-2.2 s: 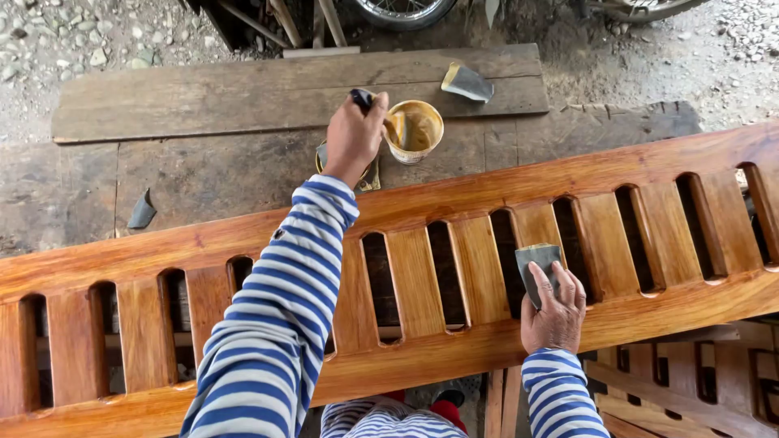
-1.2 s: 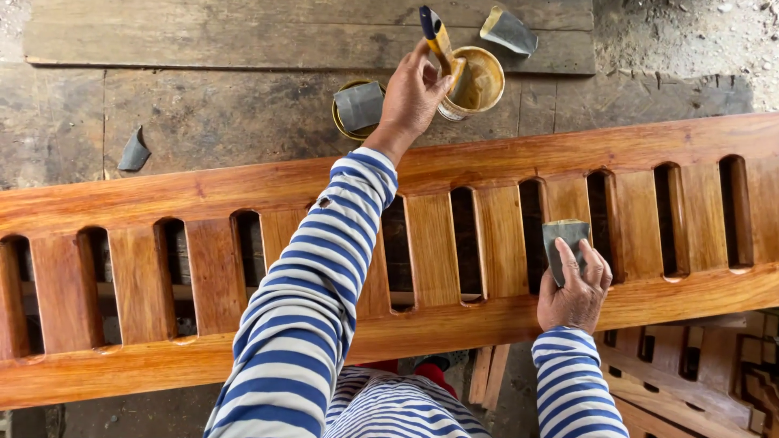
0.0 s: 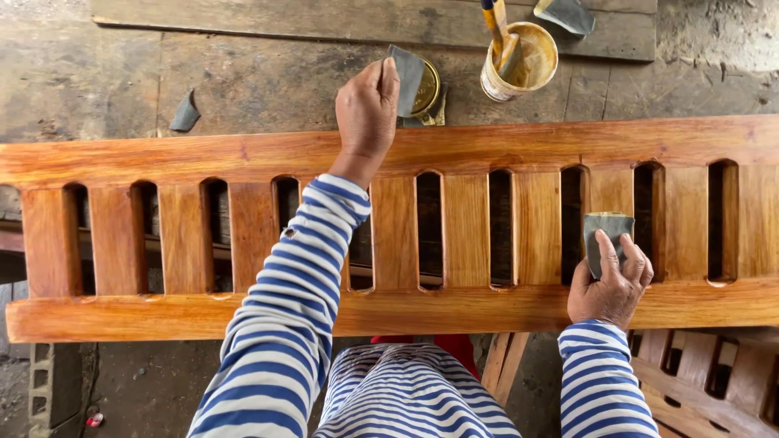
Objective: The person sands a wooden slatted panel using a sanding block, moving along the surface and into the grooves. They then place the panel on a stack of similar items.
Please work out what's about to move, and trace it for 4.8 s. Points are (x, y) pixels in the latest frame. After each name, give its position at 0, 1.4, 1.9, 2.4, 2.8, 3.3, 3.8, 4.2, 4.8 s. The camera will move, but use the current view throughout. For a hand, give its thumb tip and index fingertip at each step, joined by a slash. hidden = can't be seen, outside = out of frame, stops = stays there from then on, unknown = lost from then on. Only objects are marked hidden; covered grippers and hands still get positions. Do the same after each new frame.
large gray sandpaper piece: (609, 240) (637, 189) (595, 85) (582, 89) stops
small folded gray sandpaper: (407, 80) (460, 335) (452, 337) (458, 335) (448, 334) (349, 348) (284, 370) (263, 371) (291, 299)
left hand: (389, 63)/(380, 98) (469, 336)/(464, 314) (455, 326)/(450, 310) (463, 331)/(458, 312) (462, 328)/(458, 307) (336, 322)/(338, 312) (277, 341)/(291, 343) (274, 335)/(275, 337) (335, 263)/(331, 245)
right hand: (590, 260)/(597, 234) (654, 196)/(659, 181) (609, 77)/(613, 86) (620, 96)/(662, 51) (525, 191)/(539, 159) (450, 344)/(454, 299) (402, 334)/(407, 291) (389, 354)/(381, 318) (386, 278)/(401, 229)

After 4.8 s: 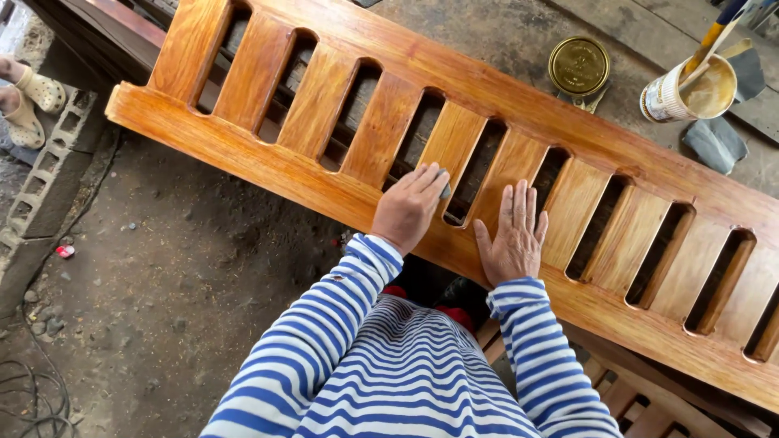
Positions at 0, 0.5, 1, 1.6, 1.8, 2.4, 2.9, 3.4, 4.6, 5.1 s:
small folded gray sandpaper: (438, 187) (433, 194) (429, 200) (421, 211) (420, 209) (417, 202) (414, 196) (448, 123) (438, 164) (423, 210)
left hand: (440, 189)/(449, 171) (462, 173)/(464, 150) (436, 215)/(447, 193) (431, 229)/(440, 209) (454, 160)/(466, 140) (438, 207)/(451, 187) (437, 223)/(445, 201) (468, 137)/(471, 114) (441, 183)/(457, 158) (436, 233)/(441, 208)
right hand: (475, 224)/(508, 188) (481, 235)/(514, 199) (482, 233)/(515, 197) (482, 231)/(514, 196) (482, 232)/(515, 198) (482, 232)/(515, 197) (624, 208)/(666, 190) (651, 200)/(685, 189) stops

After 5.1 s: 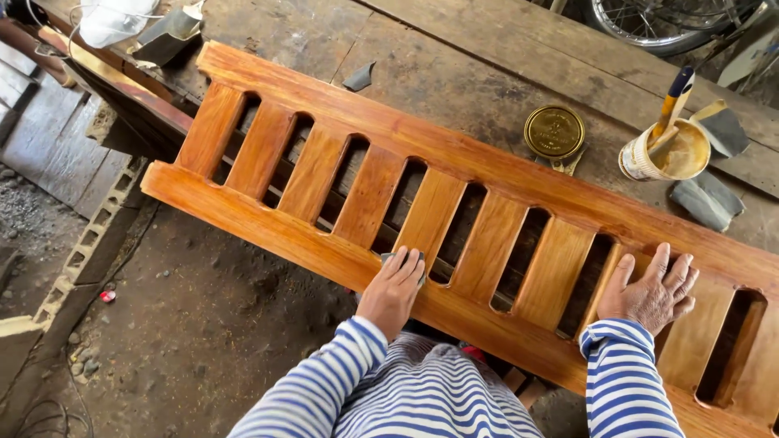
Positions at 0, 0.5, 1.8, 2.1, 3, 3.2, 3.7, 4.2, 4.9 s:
small folded gray sandpaper: (404, 263) (432, 228) (438, 184) (399, 251) (419, 209) (424, 199) (346, 290) (300, 323) (422, 241)
left hand: (417, 286)/(422, 261) (434, 248)/(452, 227) (439, 203)/(459, 183) (405, 269)/(420, 249) (423, 221)/(434, 203) (434, 213)/(441, 190) (338, 293)/(346, 278) (290, 320)/(295, 311) (424, 248)/(429, 234)
right hand: (628, 259)/(664, 247) (631, 259)/(667, 248) (629, 263)/(667, 249) (631, 260)/(667, 248) (628, 262)/(666, 248) (630, 261)/(667, 249) (480, 263)/(482, 238) (412, 212)/(430, 174) (422, 322)/(416, 311)

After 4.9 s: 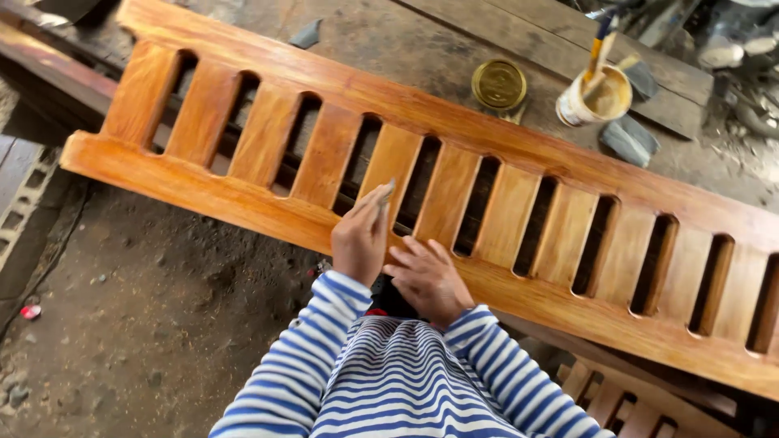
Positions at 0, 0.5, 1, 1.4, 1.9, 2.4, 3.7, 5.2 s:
small folded gray sandpaper: (386, 195) (436, 245) (441, 216) (457, 164) (448, 234) (446, 227) (452, 222) (444, 251)
left hand: (388, 202)/(391, 187) (438, 264)/(452, 246) (452, 237)/(455, 216) (471, 181)/(474, 164) (444, 246)/(463, 234) (443, 247)/(461, 231) (465, 235)/(466, 223) (456, 268)/(457, 252)
right hand: (391, 282)/(385, 271) (603, 215)/(635, 202) (599, 216)/(635, 202) (595, 214)/(640, 202) stops

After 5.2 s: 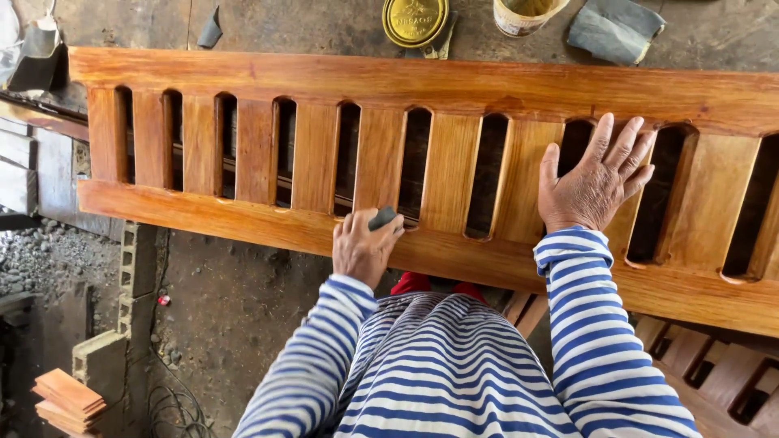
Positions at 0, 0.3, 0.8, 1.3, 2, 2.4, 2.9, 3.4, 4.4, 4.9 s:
small folded gray sandpaper: (382, 218) (354, 111) (385, 221) (400, 117) (403, 109) (376, 214) hidden hidden (391, 131) (386, 137)
left hand: (399, 234)/(397, 217) (372, 118)/(360, 115) (401, 231)/(397, 228) (413, 124)/(402, 130) (413, 119)/(404, 122) (385, 221)/(378, 225) (396, 119)/(389, 123) (390, 170)/(383, 171) (403, 132)/(385, 132) (405, 140)/(389, 163)

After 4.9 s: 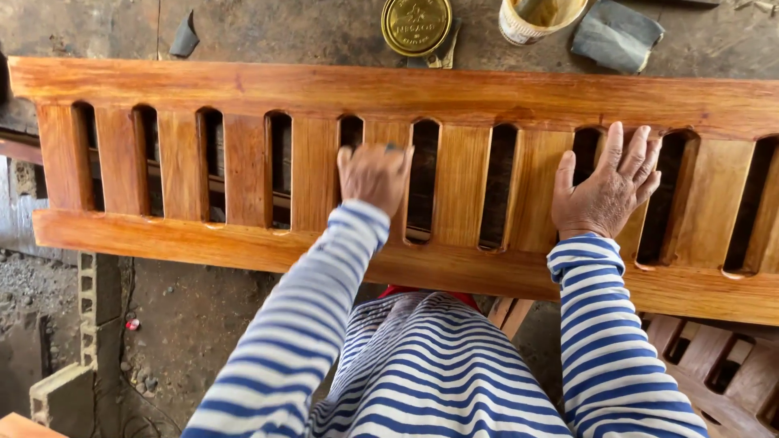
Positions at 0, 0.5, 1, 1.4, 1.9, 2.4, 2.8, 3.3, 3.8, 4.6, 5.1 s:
small folded gray sandpaper: (392, 150) (392, 217) (377, 140) (365, 300) (387, 270) (388, 222) (398, 188) (399, 220) (389, 171) (380, 230) (401, 151)
left hand: (412, 153)/(395, 176) (410, 220)/(392, 244) (395, 138)/(384, 165) (366, 288)/(363, 320) (405, 297)/(399, 285) (290, 293)/(300, 285) (242, 326)/(251, 322) (267, 343)/(276, 343) (259, 324)/(270, 323) (210, 287)/(222, 287) (216, 281)/(226, 280)
right hand: (568, 156)/(615, 125) (572, 155)/(618, 126) (570, 156)/(616, 127) (550, 203)/(562, 182) (400, 262)/(396, 253) (382, 215)/(398, 213) (395, 175)/(410, 186) (400, 211)/(411, 227) (391, 152)/(402, 178) (382, 220)/(392, 237) (401, 139)/(414, 148)

